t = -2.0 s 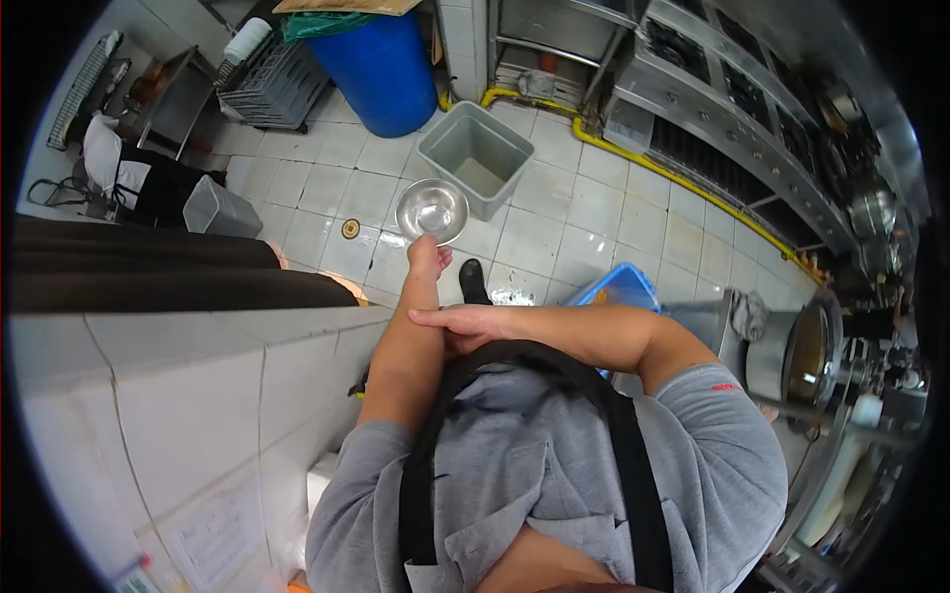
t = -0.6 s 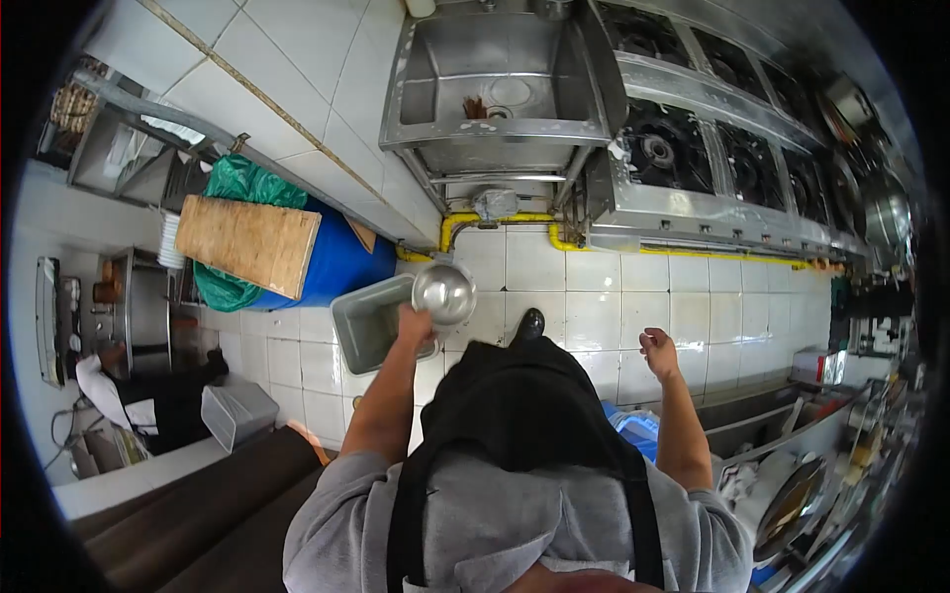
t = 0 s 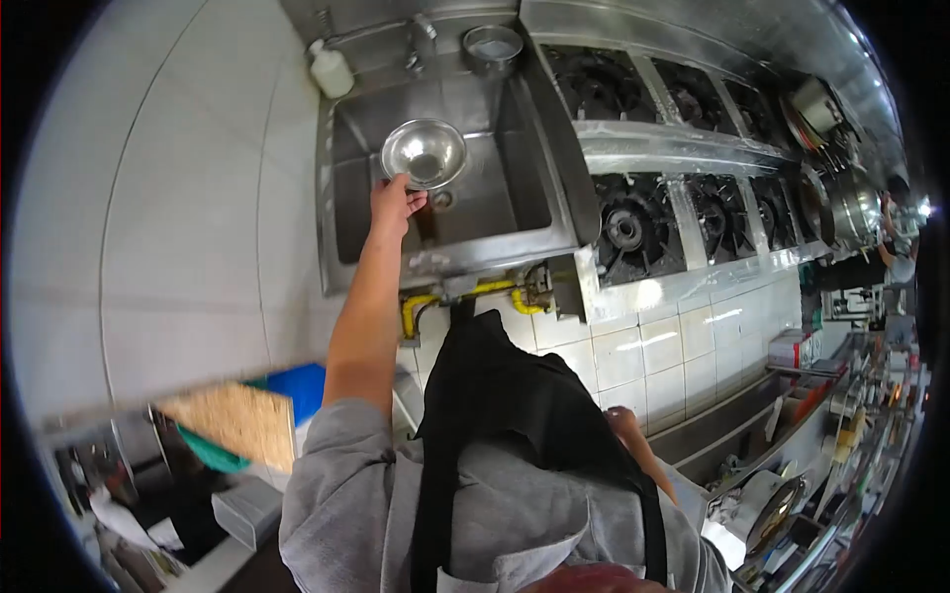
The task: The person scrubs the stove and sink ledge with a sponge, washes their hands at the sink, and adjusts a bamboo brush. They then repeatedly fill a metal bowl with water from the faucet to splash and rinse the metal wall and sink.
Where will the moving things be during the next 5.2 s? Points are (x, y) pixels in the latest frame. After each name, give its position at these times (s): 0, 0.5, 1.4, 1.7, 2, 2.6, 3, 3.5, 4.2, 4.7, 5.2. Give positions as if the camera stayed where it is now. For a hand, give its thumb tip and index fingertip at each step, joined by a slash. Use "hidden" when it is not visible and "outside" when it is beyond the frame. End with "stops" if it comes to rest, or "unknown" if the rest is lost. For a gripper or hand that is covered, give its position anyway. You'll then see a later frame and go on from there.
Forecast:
stainless steel bowl: (423, 154) (450, 166) (450, 158) stops
bamboo wok brush: (425, 225) (425, 225) (425, 225) (425, 225) (425, 225) (425, 225) (425, 225) (425, 225) (422, 217) (427, 201) (434, 112)
left hand: (406, 175)/(405, 177) (438, 169)/(439, 176) (442, 205)/(435, 213) (434, 385)/(432, 389) (486, 386)/(479, 387) (514, 375)/(505, 372) (443, 356)/(435, 349) (416, 423)/(406, 415) (428, 201)/(420, 210) (434, 181)/(426, 178) (446, 100)/(447, 96)
right hand: (602, 412)/(608, 410) (568, 453)/(574, 453) (585, 402)/(581, 392) (615, 461)/(611, 447) (602, 517)/(607, 501) (585, 537)/(588, 525) (636, 483)/(643, 471) (616, 429)/(621, 416) (597, 423)/(607, 415) (564, 332)/(570, 320) (502, 167)/(504, 159)

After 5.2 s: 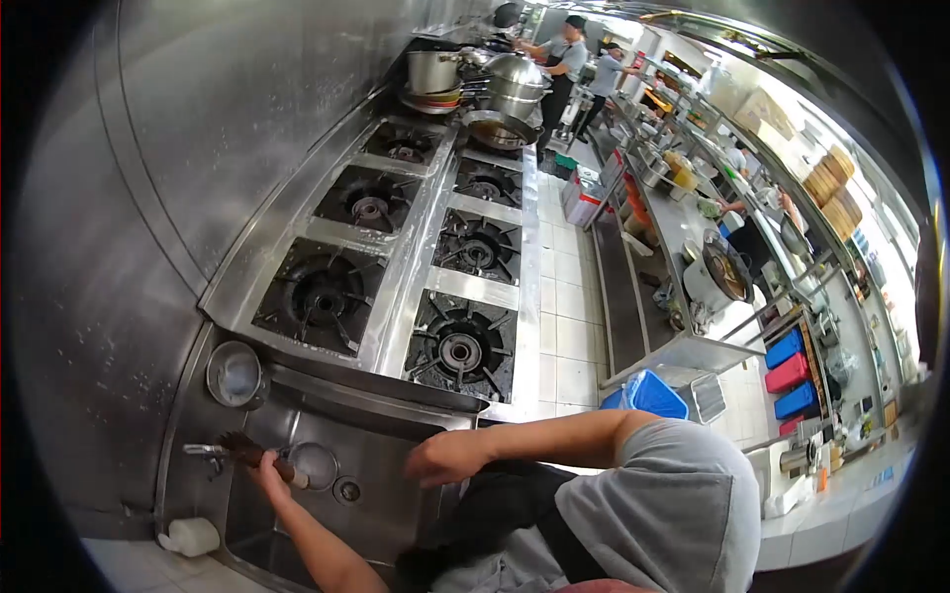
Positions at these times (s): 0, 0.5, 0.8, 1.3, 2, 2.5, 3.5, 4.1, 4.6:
bamboo wok brush: (264, 460) (292, 501) (300, 516) (320, 523) (344, 518) (367, 535) (679, 390) (666, 405) (659, 408)
left hand: (271, 454)/(262, 447) (276, 493)/(280, 495) (286, 513)/(290, 512) (310, 511)/(316, 509) (335, 502)/(341, 506) (385, 516)/(385, 516) (716, 371)/(708, 382) (703, 386)/(697, 397) (698, 389)/(687, 402)
right hand: (426, 481)/(411, 472) (347, 506)/(323, 481) (340, 519)/(324, 501) (332, 505)/(337, 503) (395, 504)/(390, 499) (453, 525)/(448, 520) (716, 389)/(712, 391) (703, 398)/(702, 399) (694, 405)/(692, 407)

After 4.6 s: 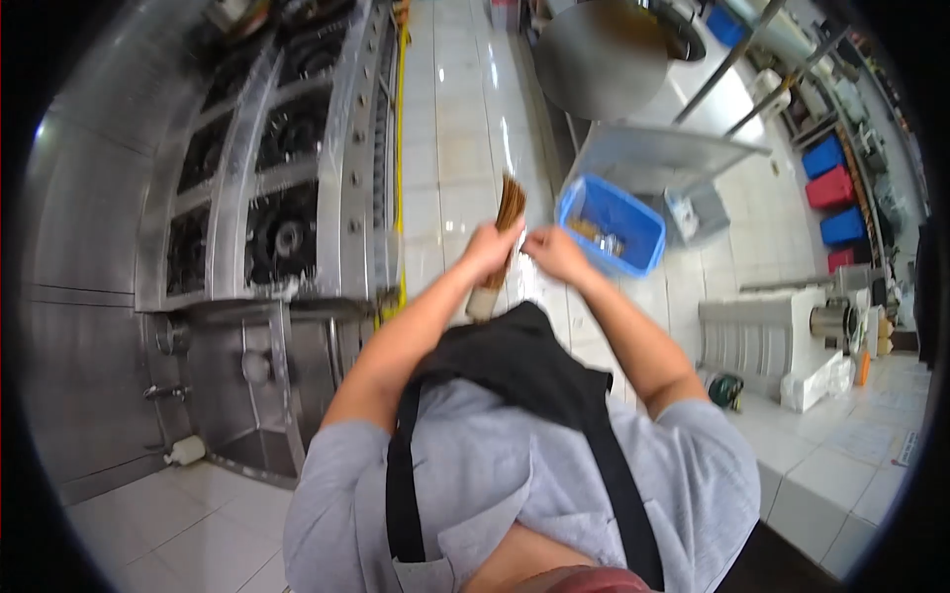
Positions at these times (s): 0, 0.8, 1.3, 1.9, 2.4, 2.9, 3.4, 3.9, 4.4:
stainless steel bowl: (255, 368) (255, 368) (255, 368) (255, 368) (255, 368) (255, 368) (255, 368) (249, 380) (160, 441)
bamboo wok brush: (497, 249) (512, 246) (524, 246) (526, 243) (467, 252) (280, 345) (238, 471) (244, 471) (198, 458)
left hand: (522, 220)/(515, 243) (533, 213)/(528, 237) (545, 215)/(541, 239) (542, 209)/(540, 235) (478, 224)/(482, 241) (281, 342)/(269, 330) (228, 451)/(224, 458) (232, 453)/(233, 463) (188, 447)/(190, 454)
right hand: (525, 248)/(528, 250) (544, 241)/(549, 246) (561, 235)/(561, 249) (563, 228)/(561, 245) (595, 231)/(595, 224) (312, 363)/(311, 348) (245, 387)/(237, 382) (259, 376)/(258, 375) (166, 440)/(163, 433)

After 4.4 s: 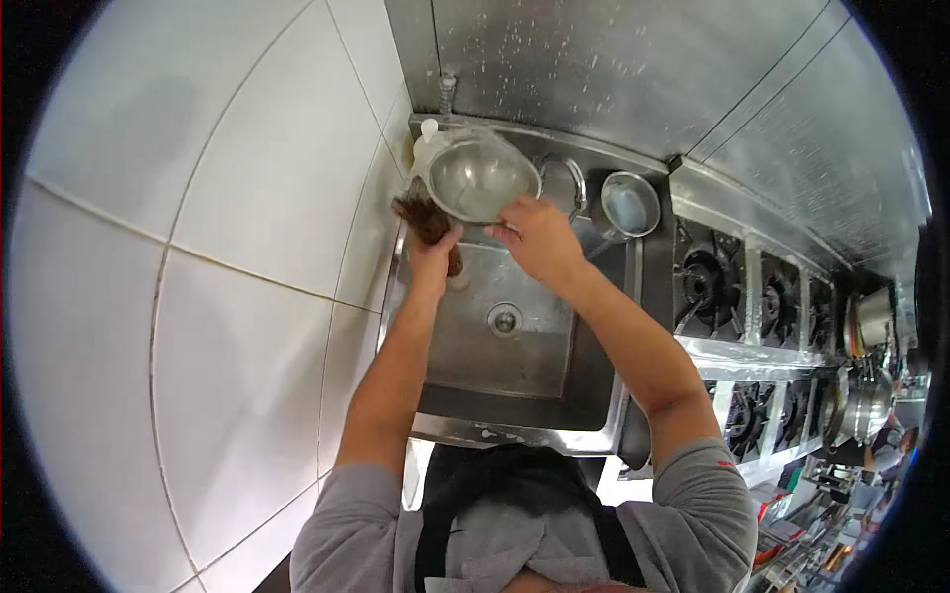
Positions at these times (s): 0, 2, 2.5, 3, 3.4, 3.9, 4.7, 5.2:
stainless steel bowl: (484, 179) hidden outside (626, 110) hidden hidden hidden (545, 246)
bamboo wok brush: (432, 234) (538, 146) stops

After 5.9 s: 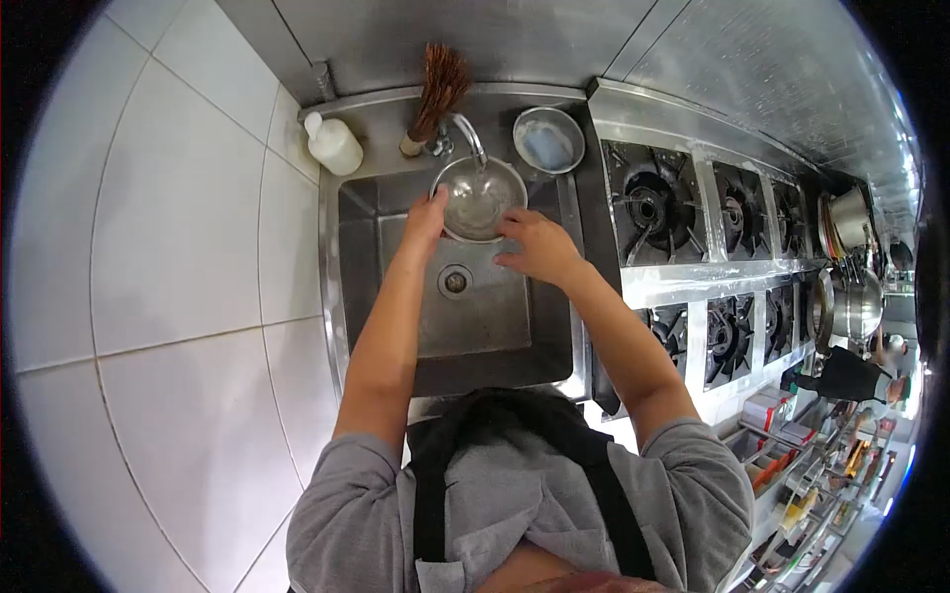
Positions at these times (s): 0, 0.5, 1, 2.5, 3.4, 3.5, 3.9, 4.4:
stainless steel bowl: (478, 199) (548, 172) (520, 136) (466, 214) (483, 210) (486, 210) (479, 214) (480, 220)
left hand: (446, 183)/(448, 192) (477, 167)/(482, 176) (427, 235)/(428, 240) (386, 518)/(385, 515) (420, 536)/(419, 534) (418, 531)/(422, 530) (434, 532)/(431, 529) (423, 537)/(427, 533)
right hand: (500, 248)/(500, 230) (558, 206)/(566, 193) (530, 168)/(539, 158) (481, 256)/(487, 244) (497, 246)/(506, 236) (497, 246)/(508, 236) (489, 249)/(505, 239) (496, 260)/(508, 244)

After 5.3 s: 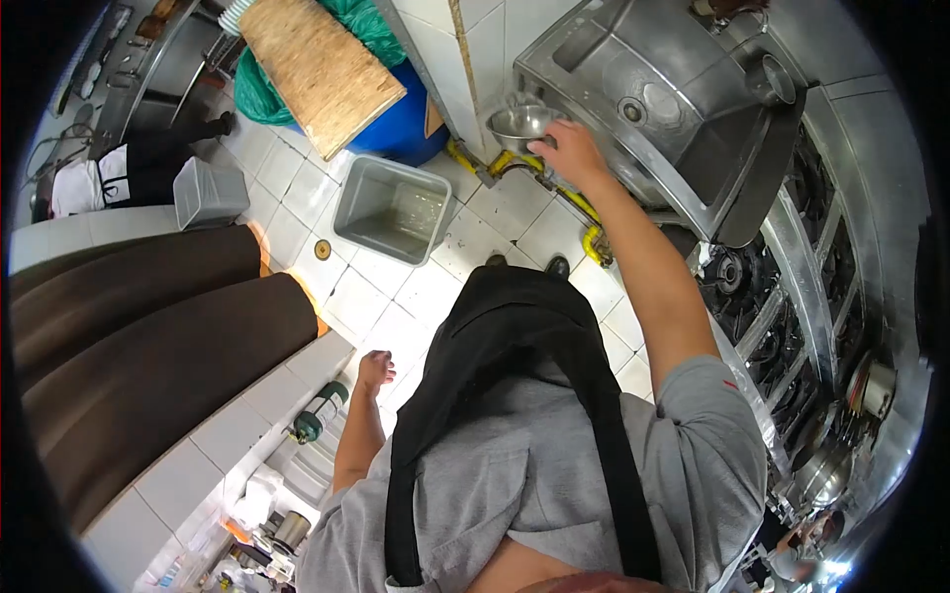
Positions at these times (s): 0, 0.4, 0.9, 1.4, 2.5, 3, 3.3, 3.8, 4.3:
stainless steel bowl: (524, 127) (546, 176) (557, 198) (654, 121) (738, 25) (744, 53) (750, 53) stops
left hand: (388, 352)/(391, 355) (401, 360)/(404, 363) (395, 314)/(400, 317) (411, 324)/(413, 327) (472, 294)/(471, 301) (473, 242)/(474, 248) (469, 261)/(465, 264) (467, 268)/(469, 265) (466, 268)/(463, 275)
right hand: (538, 151)/(552, 143) (556, 221)/(565, 213) (565, 232)/(581, 227) (680, 137)/(692, 137) (735, 44)/(741, 50) (740, 74)/(748, 78) (744, 73)/(753, 76) stops

